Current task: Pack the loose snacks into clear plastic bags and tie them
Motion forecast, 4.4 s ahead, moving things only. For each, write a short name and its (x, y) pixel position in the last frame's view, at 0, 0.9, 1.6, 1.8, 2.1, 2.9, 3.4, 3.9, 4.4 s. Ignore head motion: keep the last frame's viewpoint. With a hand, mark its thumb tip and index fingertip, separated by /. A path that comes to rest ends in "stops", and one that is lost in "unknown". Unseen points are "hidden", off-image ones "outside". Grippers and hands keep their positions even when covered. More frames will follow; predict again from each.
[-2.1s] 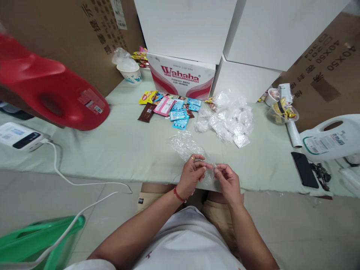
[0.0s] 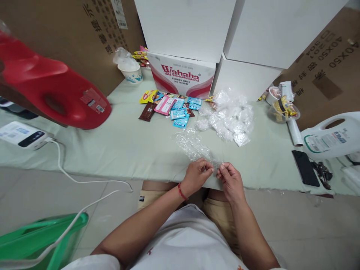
clear plastic bag: (196, 149) (197, 149) (192, 147) (199, 151) (198, 152) (200, 158) (194, 164) (186, 165) (187, 162)
left hand: (214, 169)/(213, 171) (206, 161)/(202, 164) (205, 158)/(200, 161) (190, 151)/(189, 159) (198, 163)/(197, 170) (190, 147)/(187, 156) (182, 149)/(187, 156) (151, 155)/(153, 155) (173, 149)/(175, 139)
right hand: (221, 165)/(220, 170) (218, 166)/(219, 168) (216, 165)/(215, 167) (223, 167)/(222, 170) (213, 157)/(215, 152) (218, 153)/(217, 158) (204, 155)/(205, 146) (209, 143)/(212, 147) (221, 135)/(220, 139)

